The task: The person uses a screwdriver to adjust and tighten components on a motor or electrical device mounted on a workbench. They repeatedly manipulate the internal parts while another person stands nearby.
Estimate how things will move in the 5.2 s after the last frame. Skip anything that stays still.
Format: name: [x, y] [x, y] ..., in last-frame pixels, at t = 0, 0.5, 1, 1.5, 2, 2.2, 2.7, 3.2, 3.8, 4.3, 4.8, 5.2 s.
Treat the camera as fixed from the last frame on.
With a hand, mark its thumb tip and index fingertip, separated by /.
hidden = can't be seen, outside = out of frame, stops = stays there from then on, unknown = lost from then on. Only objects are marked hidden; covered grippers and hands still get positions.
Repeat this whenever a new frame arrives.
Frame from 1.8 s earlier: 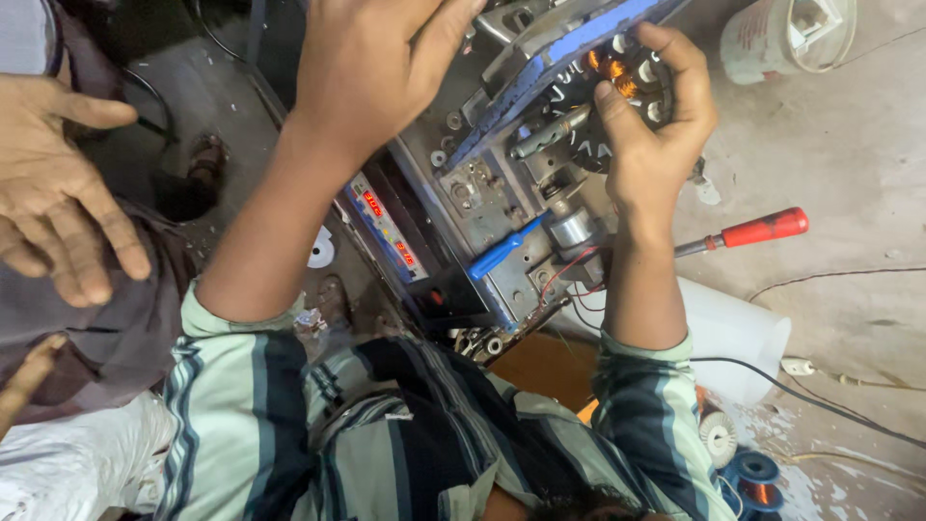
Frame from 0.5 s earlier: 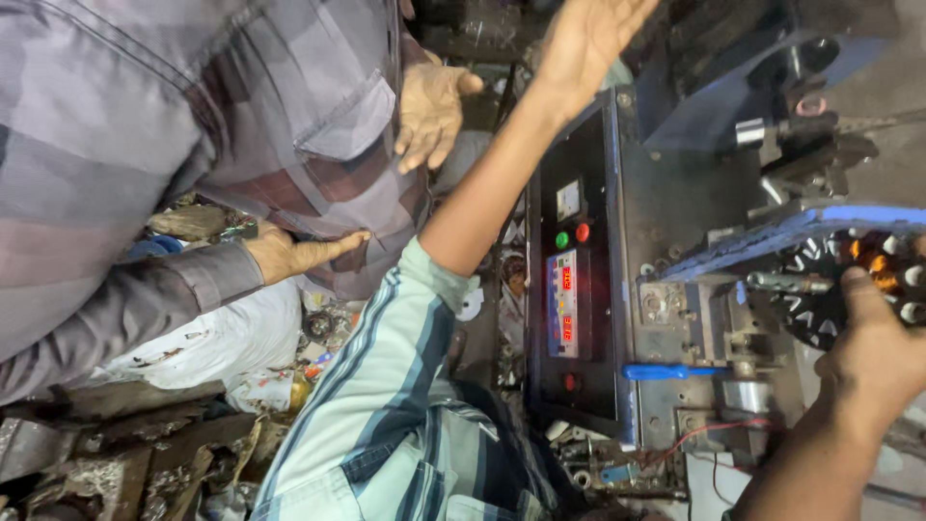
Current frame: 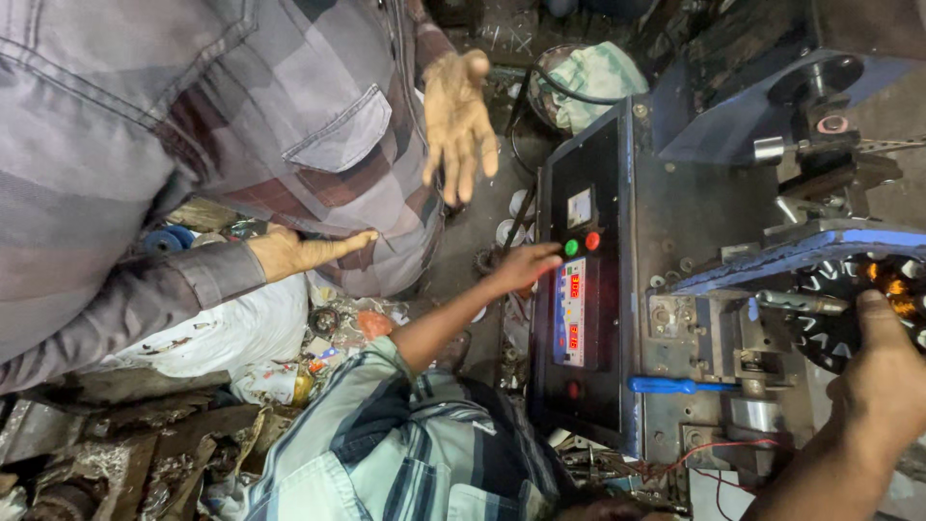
black motor stator with copper coils and shaft: [865, 308] [861, 312] [854, 314] [819, 327] [821, 329] [823, 330] [826, 336] [804, 334] [805, 333] [802, 334] [804, 331] [797, 333]
left hand: [560, 262]/[562, 247] [570, 269]/[569, 245] [564, 270]/[564, 248] [539, 269]/[538, 244] [539, 259]/[540, 241] [550, 263]/[551, 244] [729, 321]/[749, 314] [752, 301]/[786, 315] [750, 296]/[786, 313] stops
right hand: [870, 293]/[855, 312] [870, 300]/[850, 313] [843, 313]/[872, 299] [825, 317]/[881, 298] [819, 321]/[881, 310] [826, 318]/[880, 310] [827, 323]/[884, 308] [824, 326]/[881, 310] [823, 320]/[881, 308] stops

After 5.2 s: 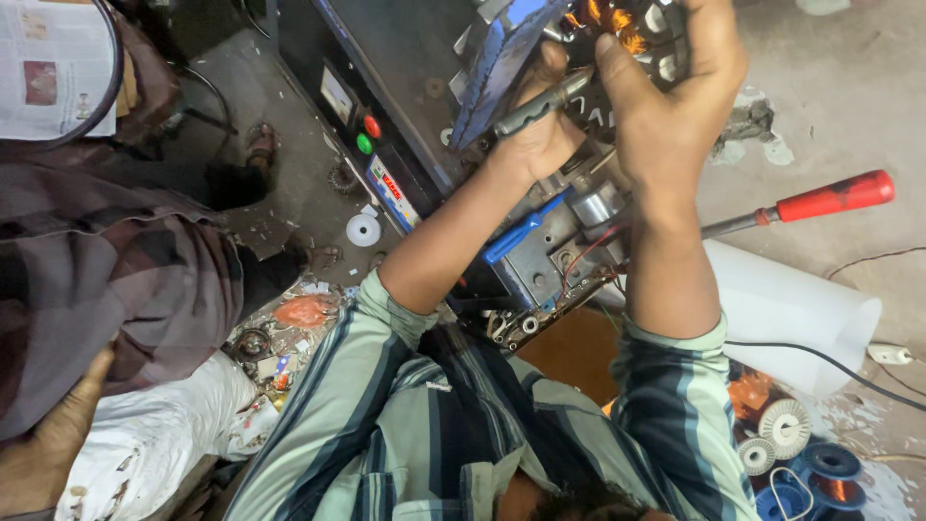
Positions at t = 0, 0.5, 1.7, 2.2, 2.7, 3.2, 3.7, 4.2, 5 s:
left hand: [546, 50]/[594, 36] [545, 57]/[595, 47] [560, 54]/[595, 49] [559, 60]/[593, 53] [559, 53]/[588, 47] [560, 56]/[593, 46] [561, 61]/[601, 53] [560, 51]/[600, 45] [554, 48]/[597, 37]

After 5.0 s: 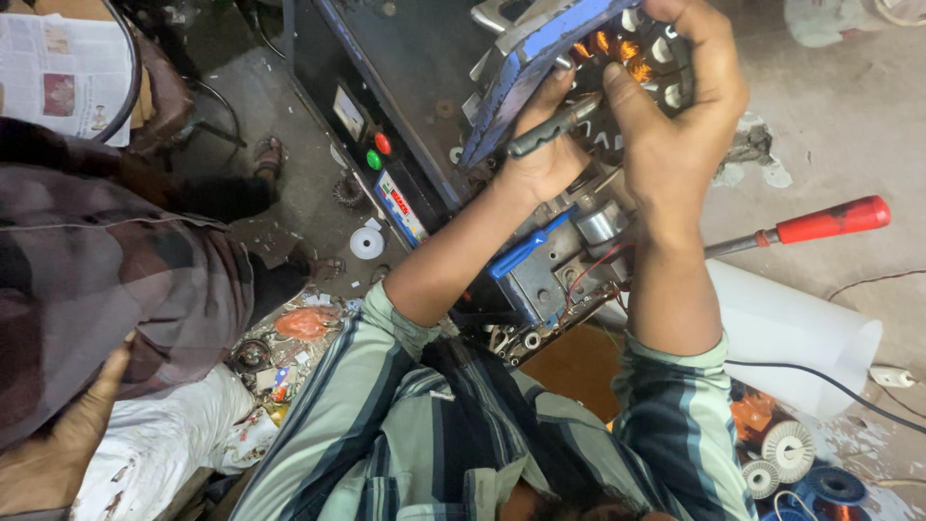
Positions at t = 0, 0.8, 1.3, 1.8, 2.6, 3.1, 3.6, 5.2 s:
black motor stator with copper coils and shaft: [615, 90] [617, 88] [618, 88] [618, 88] [617, 90] [635, 82] [596, 66] [620, 63]
left hand: [562, 69]/[604, 59] [568, 77]/[606, 70] [565, 76]/[602, 69] [565, 73]/[607, 67] [561, 150]/[610, 162] outside unknown
right hand: [612, 71]/[651, 20] [613, 70]/[655, 13] [615, 68]/[658, 11] [614, 70]/[657, 14] [614, 73]/[652, 18] [632, 68]/[670, 15] [599, 64]/outside [617, 50]/outside

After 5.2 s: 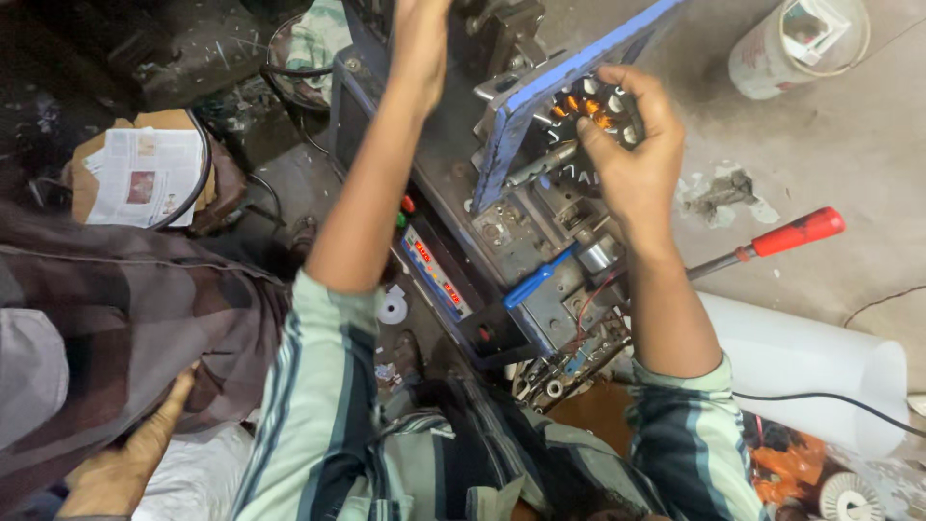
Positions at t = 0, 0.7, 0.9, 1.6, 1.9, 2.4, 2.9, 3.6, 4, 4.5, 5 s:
black motor stator with copper coils and shaft: [587, 136] [589, 140] [593, 137] [610, 185] [612, 192] [636, 197] [641, 191] [638, 193] [639, 194] [620, 176] [616, 171]
left hand: outside [578, 184]/[536, 123] [575, 184]/[549, 130] [570, 200]/[588, 174] [577, 199]/[596, 180] [615, 164]/[633, 136] [619, 187]/[634, 155] [616, 189]/[609, 162] [620, 187]/[626, 145] [602, 172]/[605, 152] [597, 166]/[607, 152]
right hand: [584, 127]/[606, 78] [586, 131]/[607, 81] [586, 127]/[608, 77] [610, 197]/[657, 166] [616, 198]/[638, 172] [651, 196]/[685, 166] [650, 197]/[684, 172] [639, 202]/[672, 182] [655, 194]/[694, 165] [619, 164]/[648, 128] [611, 155]/[640, 123]

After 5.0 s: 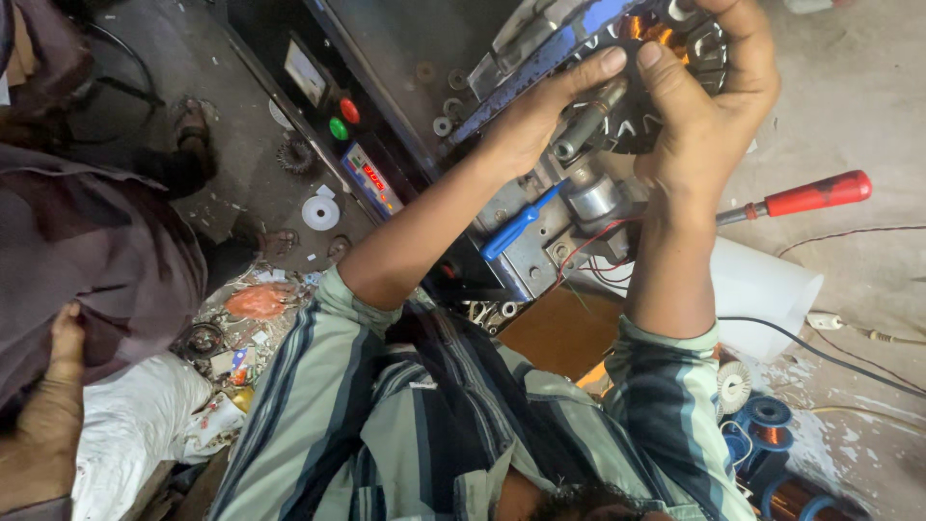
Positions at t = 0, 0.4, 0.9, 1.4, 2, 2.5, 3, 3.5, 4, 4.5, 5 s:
black motor stator with copper coils and shaft: [641, 72] [637, 60] [632, 60] [638, 48] [647, 57] [626, 52] stops
left hand: [614, 62]/[622, 40] [599, 51]/[625, 47] [454, 162]/[464, 147] [338, 126]/[317, 98] [362, 127]/[353, 112] [551, 65]/[578, 29] [551, 35]/[597, 16] [553, 34]/[603, 13] stops
right hand: [646, 50]/[697, 1] [634, 34]/outside [627, 28]/outside [637, 30]/outside [640, 20]/outside [629, 24]/outside [630, 27]/outside [633, 20]/outside [633, 24]/outside [630, 20]/outside [634, 27]/outside

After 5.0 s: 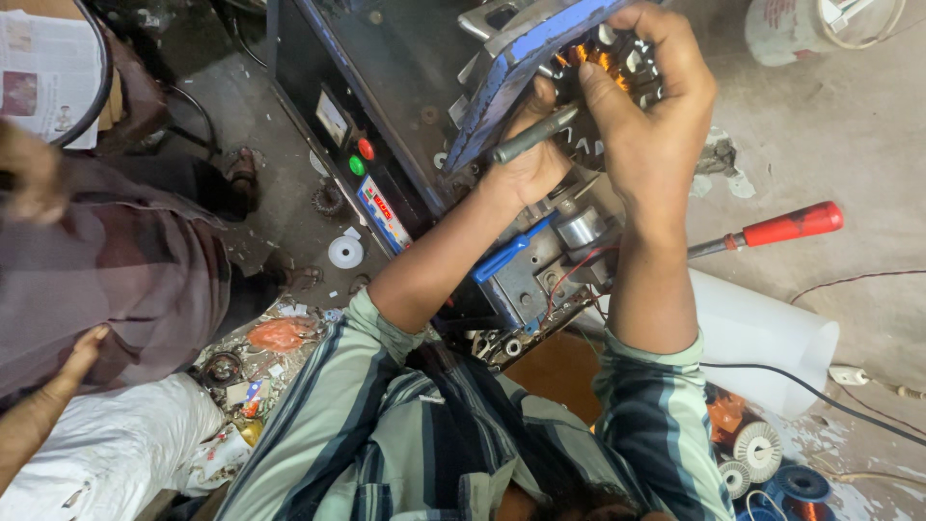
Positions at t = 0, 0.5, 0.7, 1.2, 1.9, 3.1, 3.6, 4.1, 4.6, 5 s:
black motor stator with copper coils and shaft: [595, 97] [596, 98] [595, 98] [596, 98] [573, 83] [612, 67] [613, 54] [595, 87] [605, 87] [595, 93]
left hand: [537, 86]/[583, 70] [538, 86]/[583, 70] [536, 85]/[582, 67] [537, 88]/[583, 67] [523, 82]/[569, 68] [565, 60]/[582, 57] [565, 54]/[585, 55] [547, 79]/[585, 63] [558, 72]/[593, 61] [553, 83]/[586, 73]
right hand: [593, 75]/[615, 39] [591, 72]/[617, 34] [591, 76]/[614, 37] [594, 75]/[617, 37] [570, 62]/[595, 12] [580, 54]/[608, 2] [583, 47]/outside [593, 63]/[620, 21] [606, 64]/[630, 23] [592, 75]/[612, 33]

